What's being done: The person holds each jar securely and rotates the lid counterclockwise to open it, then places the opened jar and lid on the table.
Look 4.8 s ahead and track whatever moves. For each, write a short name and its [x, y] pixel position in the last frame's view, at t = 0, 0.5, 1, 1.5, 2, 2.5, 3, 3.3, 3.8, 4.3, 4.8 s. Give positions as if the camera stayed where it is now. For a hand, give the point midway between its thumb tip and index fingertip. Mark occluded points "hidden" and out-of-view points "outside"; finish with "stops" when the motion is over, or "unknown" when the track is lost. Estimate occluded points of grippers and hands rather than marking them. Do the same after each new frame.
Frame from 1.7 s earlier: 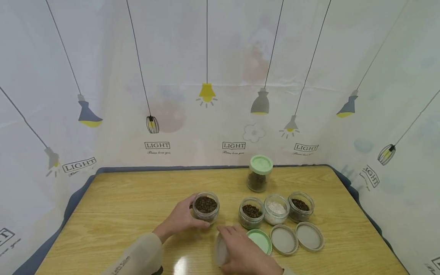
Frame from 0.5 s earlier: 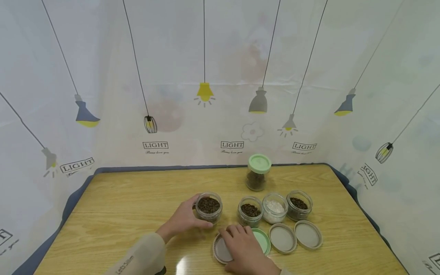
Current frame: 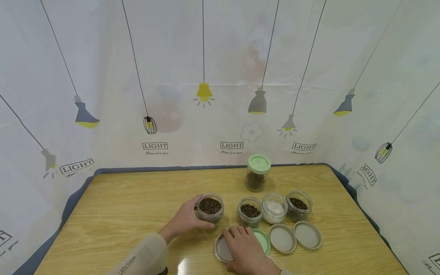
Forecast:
short clear jar of dark grains: [210, 209] [215, 209] [223, 213] [225, 215] stops
left hand: [214, 206] [218, 207] [224, 210] [227, 212] [227, 212] [222, 212] [209, 211] [203, 204] [202, 203] stops
right hand: [223, 244] [231, 236] [238, 224] [236, 224] [235, 225] [235, 223] [240, 215] [250, 202] [266, 181] [266, 174] [263, 172]

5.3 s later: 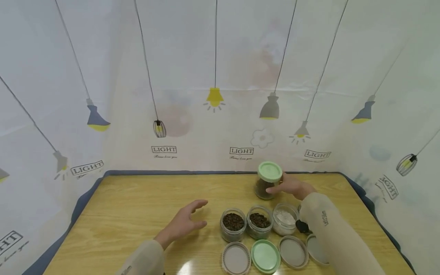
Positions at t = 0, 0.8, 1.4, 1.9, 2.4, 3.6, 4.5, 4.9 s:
tall clear jar of dark grains: [266, 187] [265, 187] [266, 182] [257, 180] [232, 180] [181, 223] [184, 233] [186, 237]
green round lid: [270, 171] [269, 170] [270, 164] [259, 163] [235, 161] [178, 204] [180, 215] [181, 220]
right hand: [268, 176] [264, 175] [264, 169] [254, 167] [231, 166] [181, 206] [183, 213] [185, 217]

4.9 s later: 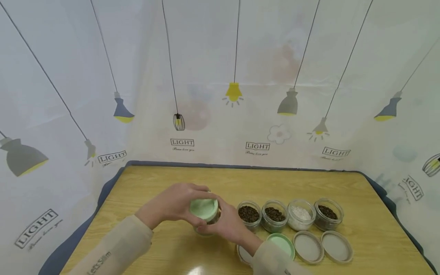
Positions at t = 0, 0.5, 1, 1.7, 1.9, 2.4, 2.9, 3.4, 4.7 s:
green round lid: [203, 207] [206, 209] [209, 206] [212, 206] [213, 206] [210, 210] [211, 209] stops
left hand: [213, 209] [217, 212] [221, 206] [223, 199] [225, 201] [216, 211] [219, 209] [223, 204] [220, 205]

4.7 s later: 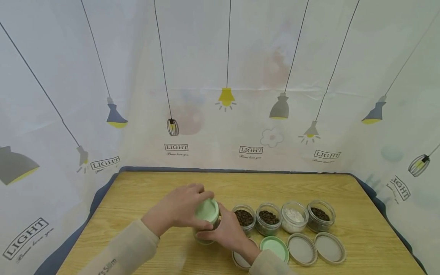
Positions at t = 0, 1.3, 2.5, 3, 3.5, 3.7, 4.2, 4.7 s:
left hand: [214, 208] [215, 207] [218, 208] [212, 215] [208, 217] [211, 217] [213, 217] [208, 218]

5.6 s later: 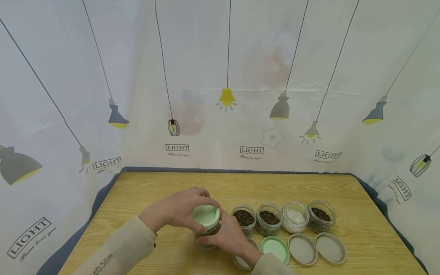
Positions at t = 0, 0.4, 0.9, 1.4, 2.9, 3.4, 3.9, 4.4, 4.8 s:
tall clear jar of dark grains: [207, 236] [207, 235] [207, 234] [206, 227] [205, 210] [207, 207] stops
green round lid: [206, 216] [206, 212] [204, 210] [196, 211] [172, 238] [189, 253] [204, 259] [213, 258] [215, 257]
left hand: [214, 216] [214, 212] [213, 210] [204, 209] [182, 232] [195, 245] [207, 250] [214, 250] [216, 252]
right hand: [204, 217] [203, 219] [203, 218] [202, 212] [205, 202] [206, 200] stops

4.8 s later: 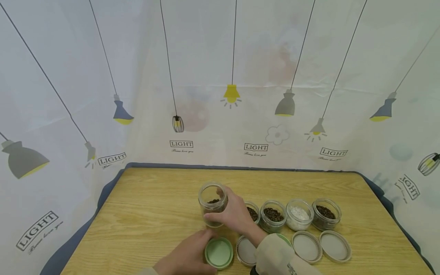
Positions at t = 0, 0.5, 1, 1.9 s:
tall clear jar of dark grains: [213, 205] [213, 207] [212, 211] [212, 213]
left hand: [220, 249] [220, 247] [200, 243] [195, 237]
right hand: [212, 197] [211, 199] [211, 203] [213, 207]

